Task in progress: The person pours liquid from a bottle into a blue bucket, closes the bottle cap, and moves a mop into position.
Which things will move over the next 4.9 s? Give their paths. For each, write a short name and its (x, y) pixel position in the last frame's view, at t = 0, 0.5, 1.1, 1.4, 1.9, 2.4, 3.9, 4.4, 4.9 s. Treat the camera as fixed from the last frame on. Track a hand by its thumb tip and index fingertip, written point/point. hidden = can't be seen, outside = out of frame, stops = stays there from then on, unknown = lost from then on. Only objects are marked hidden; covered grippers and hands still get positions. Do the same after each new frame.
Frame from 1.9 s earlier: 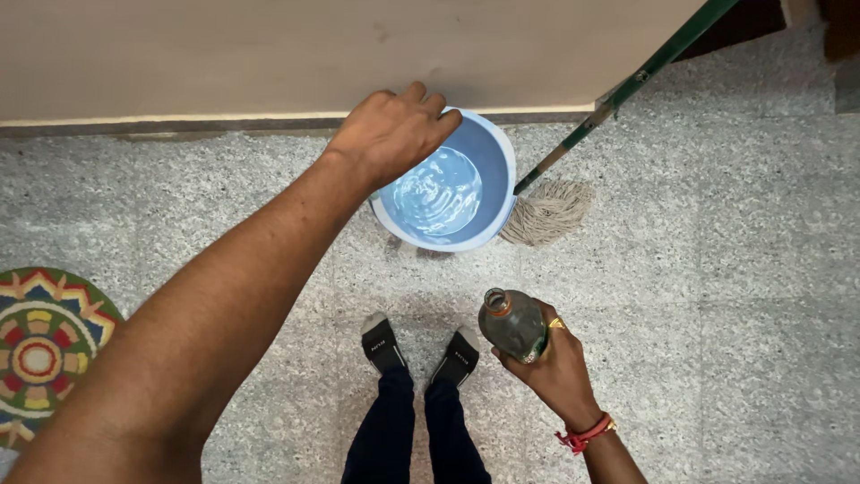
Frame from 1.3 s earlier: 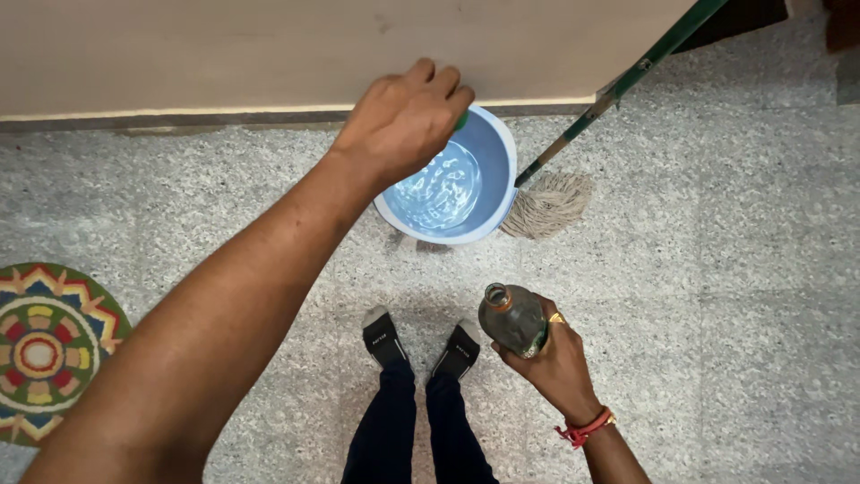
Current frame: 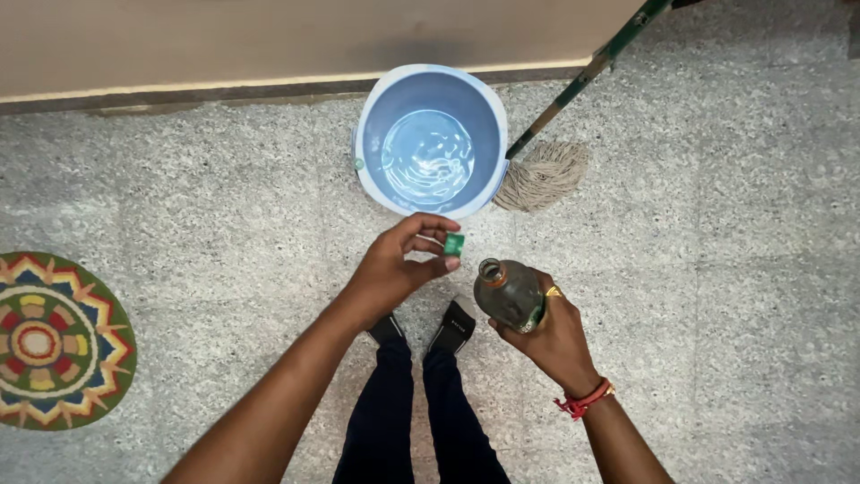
clear bottle with green label: (511, 296) (502, 301) (494, 304) (484, 298) (478, 290) (477, 278) (494, 320) (499, 324) (492, 312)
green bottle cap: (454, 245) (471, 275) (351, 241) hidden hidden hidden (410, 310) (420, 309) hidden
small pale green bottle plug: (359, 164) (359, 164) (359, 164) (359, 164) (359, 164) (365, 156) outside outside outside
left hand: (461, 267)/(459, 234) (477, 295)/(470, 266) (345, 232)/(357, 224) (361, 195)/(359, 202) (376, 191)/(366, 169) (378, 187)/(376, 163) (462, 332)/(457, 296) (465, 339)/(462, 301) (447, 320)/(445, 287)
right hand: (490, 326)/(518, 272) (488, 332)/(509, 272) (475, 333)/(500, 277) (467, 326)/(489, 273) (460, 320)/(482, 264) (457, 308)/(485, 254) (472, 353)/(507, 297) (478, 359)/(513, 298) (471, 348)/(506, 286)

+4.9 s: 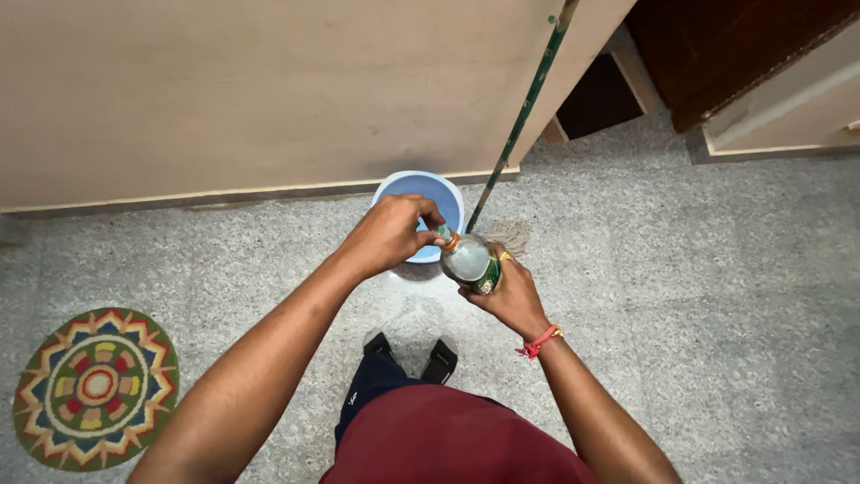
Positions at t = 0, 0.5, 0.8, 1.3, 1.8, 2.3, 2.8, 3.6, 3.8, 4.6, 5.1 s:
clear bottle with green label: (472, 263) (470, 252) (471, 247) (473, 246) (470, 246) (471, 247) (465, 252) stops
green bottle cap: hidden hidden hidden hidden (416, 200) (382, 191) (403, 203) (438, 216) stops
left hand: (441, 242)/(439, 223) (440, 229)/(437, 213) (441, 223)/(441, 208) (445, 221)/(444, 202) (447, 229)/(448, 206) (407, 186)/(415, 169) (407, 207)/(414, 183) (459, 232)/(452, 188) (451, 239)/(465, 183) (447, 230)/(462, 197) (451, 238)/(462, 195)
right hand: (458, 292)/(480, 245) (457, 282)/(481, 236) (459, 278)/(486, 231) (458, 274)/(485, 228) (456, 276)/(480, 230) (453, 278)/(482, 232) (450, 285)/(477, 239) stops

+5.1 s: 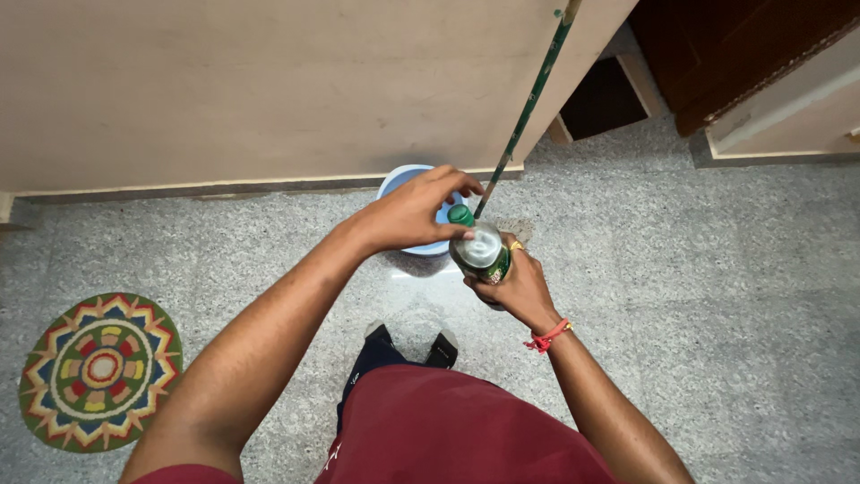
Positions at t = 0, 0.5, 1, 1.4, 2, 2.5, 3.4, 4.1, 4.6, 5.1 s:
clear bottle with green label: (481, 253) (481, 252) (482, 251) (482, 250) (483, 254) (485, 250) (480, 253) (473, 258) (469, 262) (421, 265)
green bottle cap: (461, 215) (460, 215) (461, 215) (462, 212) (465, 216) (464, 213) (458, 220) (448, 229) (448, 245) (396, 255)
left hand: (468, 234)/(479, 192) (470, 228)/(464, 197) (471, 229)/(469, 187) (471, 224)/(474, 187) (472, 230)/(483, 207) (475, 225)/(471, 188) (466, 229)/(471, 188) (454, 245)/(462, 199) (454, 259)/(461, 214) (404, 271)/(402, 223)
right hand: (464, 283)/(490, 235) (465, 281)/(491, 238) (466, 283)/(491, 237) (465, 279)/(492, 234) (469, 285)/(487, 235) (470, 281)/(493, 237) (466, 286)/(485, 237) (459, 288)/(477, 242) (453, 293)/(469, 240) (406, 297)/(416, 244)

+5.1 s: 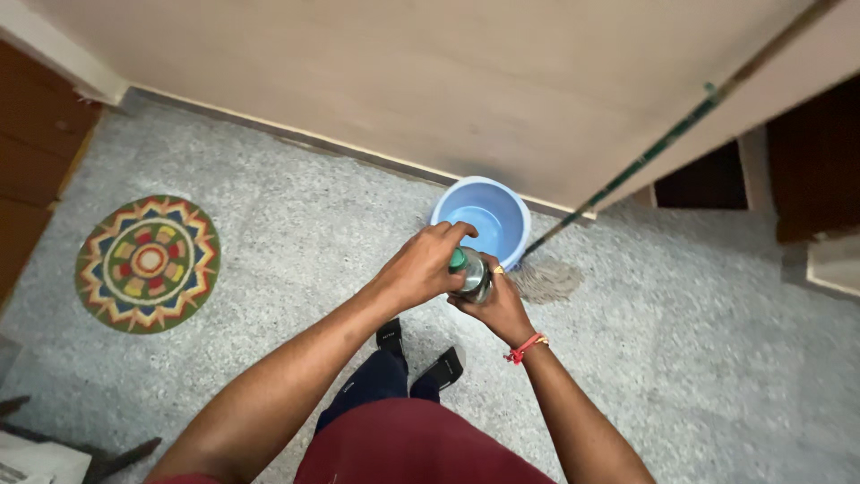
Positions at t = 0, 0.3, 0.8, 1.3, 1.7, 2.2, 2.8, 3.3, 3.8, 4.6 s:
clear bottle with green label: (472, 276) (417, 259) (284, 224) (152, 191) (43, 162) outside outside (43, 72) (81, 65) (45, 80)
green bottle cap: (457, 259) (396, 245) (255, 217) (103, 179) outside outside outside (14, 57) (58, 53) (27, 69)
left hand: (459, 276)/(472, 231) (401, 261)/(409, 216) (261, 231)/(260, 188) (119, 194)/(104, 157) (12, 153)/outside outside outside (26, 68)/(15, 48) (70, 62)/(52, 42) (43, 106)/(9, 83)
right hand: (448, 302)/(473, 254) (406, 286)/(421, 238) (277, 255)/(279, 203) (156, 225)/(147, 177) (47, 186)/(35, 143) outside outside (46, 85)/(53, 64) (85, 74)/(78, 49) (76, 91)/(71, 64)

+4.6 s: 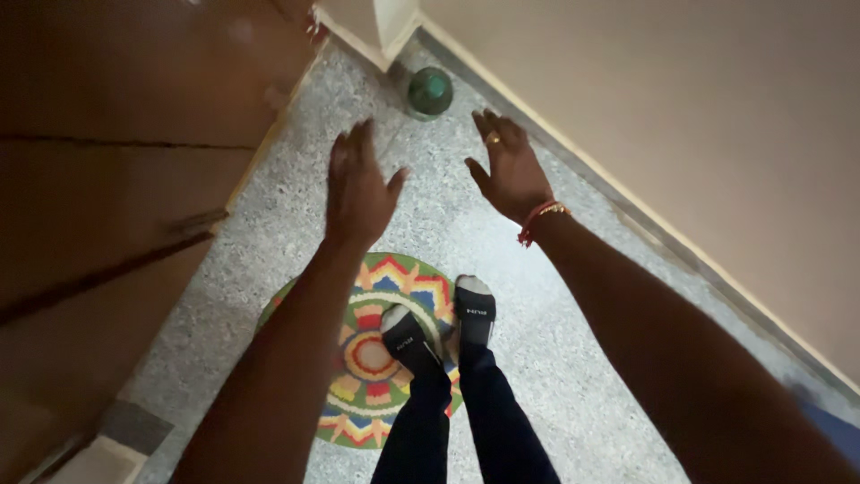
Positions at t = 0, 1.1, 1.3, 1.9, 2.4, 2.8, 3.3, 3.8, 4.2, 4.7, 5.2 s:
left hand: (407, 173)/(366, 118) (517, 324)/(506, 280) (571, 356)/(570, 312) (719, 417)/(728, 379) (825, 445)/(829, 408) outside outside outside outside outside outside
right hand: (467, 163)/(478, 112) (700, 409)/(728, 379) (738, 480)/(769, 459) outside outside outside outside outside outside outside outside

